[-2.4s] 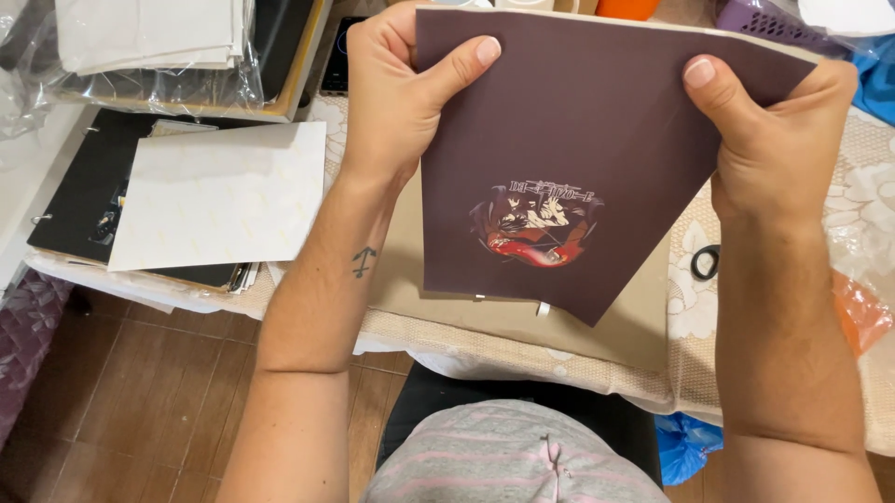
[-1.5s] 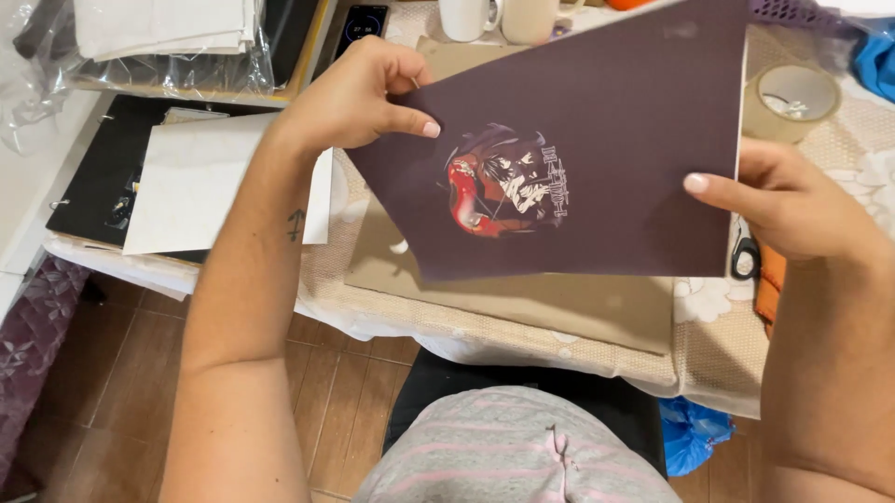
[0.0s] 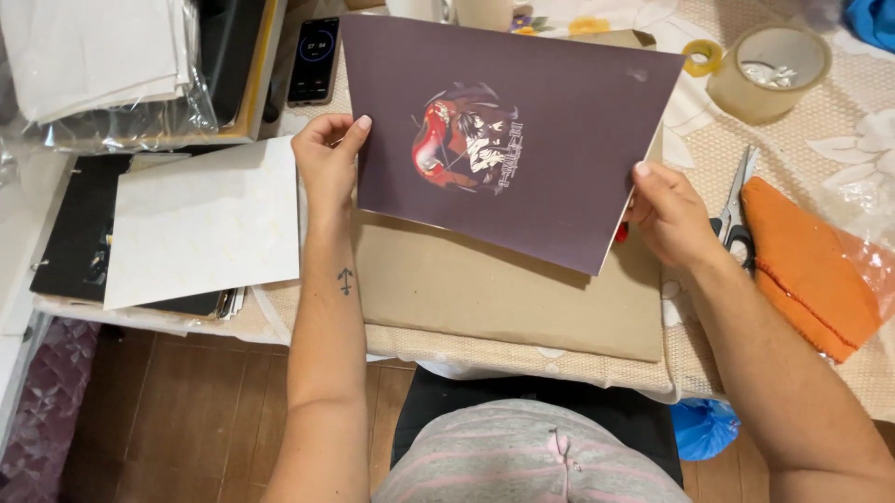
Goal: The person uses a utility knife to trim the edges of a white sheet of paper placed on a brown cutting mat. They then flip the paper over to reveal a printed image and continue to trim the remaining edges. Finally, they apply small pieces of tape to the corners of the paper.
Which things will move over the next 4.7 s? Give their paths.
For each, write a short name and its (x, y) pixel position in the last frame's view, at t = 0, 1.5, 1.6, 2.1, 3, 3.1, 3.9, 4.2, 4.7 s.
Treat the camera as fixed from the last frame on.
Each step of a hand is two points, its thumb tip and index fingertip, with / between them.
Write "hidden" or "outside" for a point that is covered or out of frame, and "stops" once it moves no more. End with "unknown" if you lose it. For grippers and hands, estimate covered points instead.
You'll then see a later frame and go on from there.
purple printed sheet with white back: (501, 142) (497, 168) (496, 168) (487, 180) (482, 178) (481, 178) (475, 186) stops
plain white board: (622, 217) (600, 237) (599, 231) (599, 210) (603, 185) (602, 185) (593, 196) (588, 197) (585, 195)
left hand: (369, 119)/(359, 117) (383, 143)/(375, 151) (383, 144)/(376, 150) (378, 147)/(370, 156) (372, 146)/(363, 157) (372, 147)/(363, 156) (373, 157)/(360, 164) (371, 158)/(356, 166) (367, 157)/(352, 163)
right hand: (638, 171)/(619, 172) (615, 179)/(607, 202) (614, 182)/(607, 204) (598, 191)/(580, 201) (601, 191)/(583, 200) (601, 190)/(583, 198) (600, 197)/(577, 204) (577, 209)/(568, 193) (580, 212)/(568, 204)

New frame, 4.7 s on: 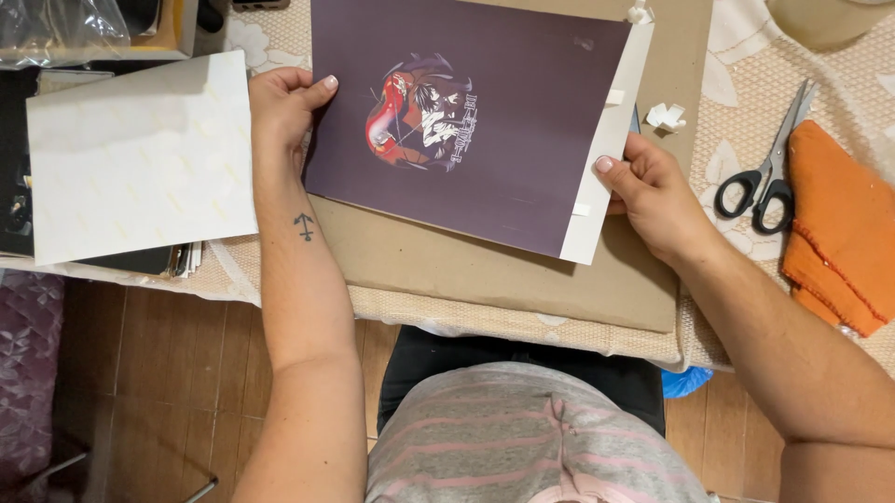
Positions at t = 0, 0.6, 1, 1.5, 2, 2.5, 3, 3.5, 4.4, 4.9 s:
purple printed sheet with white back: (461, 119) (457, 118) (453, 146) (453, 141) (453, 140) (438, 129) (431, 133) (432, 128) (423, 75) (426, 120)
plain white board: (606, 140) (604, 139) (597, 168) (601, 176) (601, 172) (618, 104) (607, 113) (613, 117) (740, 12) hidden
left hand: (338, 81)/(319, 88) (333, 79)/(321, 87) (344, 91)/(326, 82) (332, 81)/(314, 95) (331, 81)/(314, 95) (317, 77)/(307, 94) (315, 71)/(306, 91) (315, 74)/(306, 90) (277, 48)/(267, 82) (302, 71)/(297, 75)
right hand: (598, 161)/(583, 150) (603, 162)/(592, 151) (604, 170)/(602, 135) (617, 142)/(611, 149) (623, 139)/(620, 147) (651, 126)/(647, 116) (585, 180)/(617, 122) (584, 176)/(604, 121) (784, 86)/outside unknown

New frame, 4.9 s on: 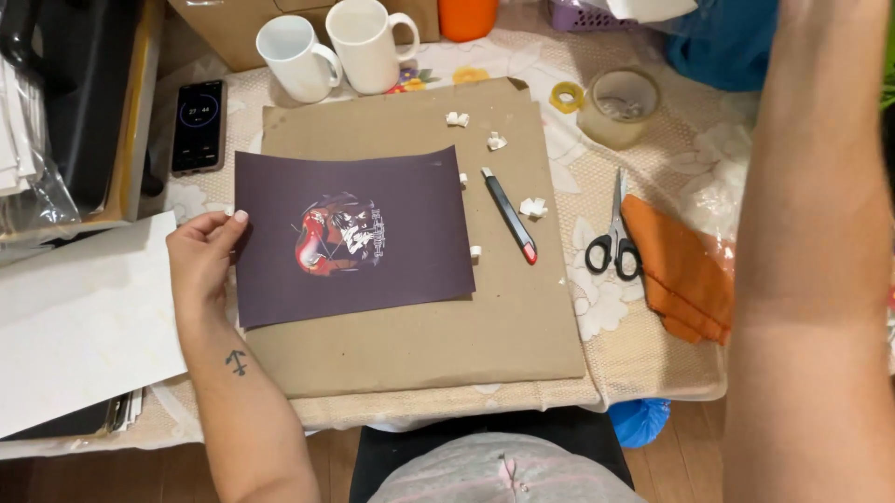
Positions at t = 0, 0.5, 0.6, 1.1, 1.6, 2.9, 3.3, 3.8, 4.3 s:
purple printed sheet with white back: (355, 235) (344, 223) (306, 210) (307, 243) (359, 248) (366, 244) stops
left hand: (241, 214)/(237, 218) (215, 209)/(204, 206) (163, 202)/(152, 200) (383, 356)/(387, 350) (424, 351)/(413, 333) (452, 369)/(435, 326) (451, 366)/(436, 326) (446, 359)/(436, 327) (442, 357)/(436, 328)

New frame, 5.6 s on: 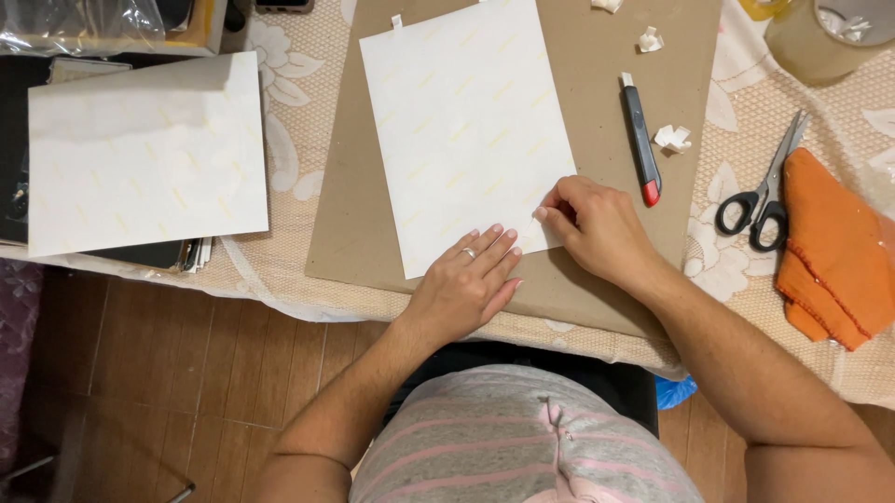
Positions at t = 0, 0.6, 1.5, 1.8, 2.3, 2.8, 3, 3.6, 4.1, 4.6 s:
left hand: (519, 283)/(522, 252) (520, 283)/(522, 251) (429, 275)/(428, 259) (441, 271)/(438, 257) (467, 301)/(461, 258) (475, 311)/(464, 261) (475, 310)/(465, 260) stops
right hand: (545, 209)/(548, 212) (584, 172)/(582, 175) (660, 149)/(689, 117) (475, 278)/(469, 254) (476, 254)/(483, 254) (477, 248)/(487, 250) (479, 247)/(488, 248) (480, 236)/(492, 235) (479, 229)/(495, 232) (478, 226)/(496, 230)

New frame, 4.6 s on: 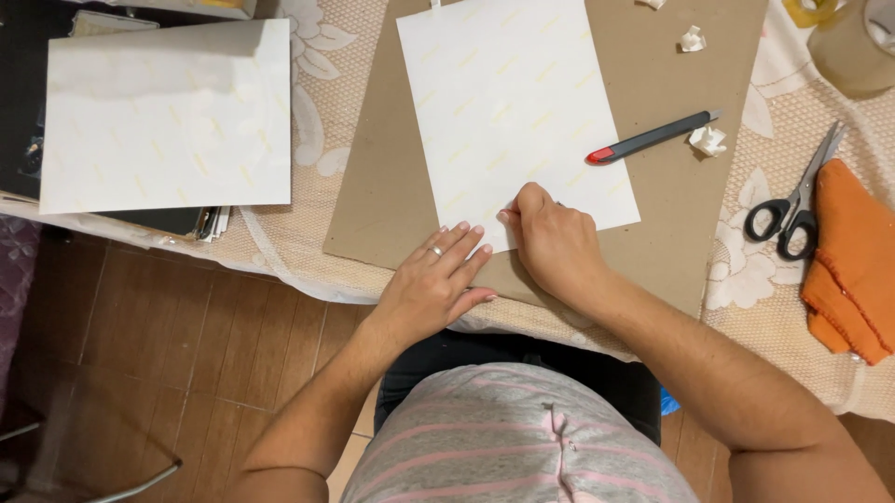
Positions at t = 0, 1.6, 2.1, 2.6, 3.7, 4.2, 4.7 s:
purple printed sheet with white back: (513, 119) (511, 150) (499, 103) outside (495, 136) stops
black and red utility knife: (652, 138) (646, 146) (639, 151) (739, 87) stops
left hand: (496, 293)/(492, 248) (533, 31)/(492, 22) outside (729, 43)/(737, 40) (595, 258)/(623, 171) stops
right hand: (507, 214)/(525, 219) (648, 150)/(625, 137) (656, 156)/(648, 142) (733, 113)/(740, 59) (603, 246)/(597, 238) (589, 232)/(591, 222) (588, 227)/(587, 217)

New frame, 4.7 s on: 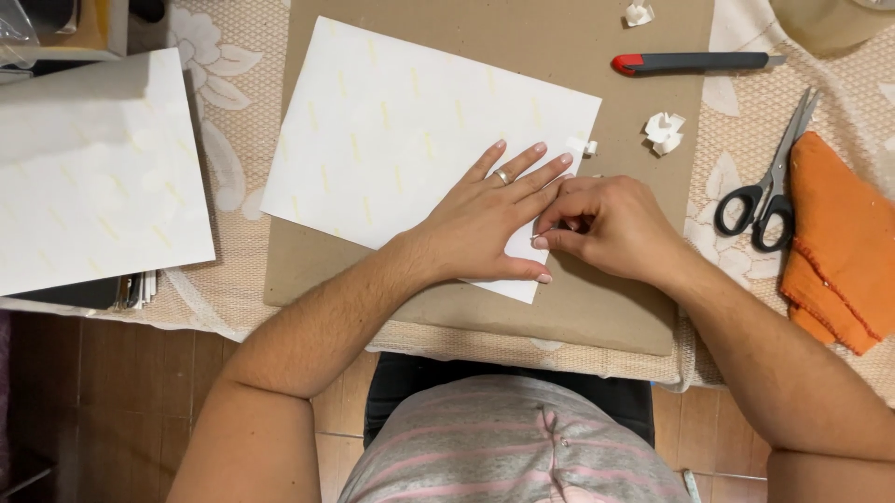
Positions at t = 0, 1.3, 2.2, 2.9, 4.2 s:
left hand: (556, 281)/(567, 179) (553, 286)/(566, 178) (554, 290)/(567, 172) (555, 259)/(550, 136) (566, 205)/(606, 114)
right hand: (542, 244)/(539, 233) (527, 226)/(529, 220) (531, 217)/(537, 215) (716, 90)/(761, 39) (597, 193)/(604, 190)

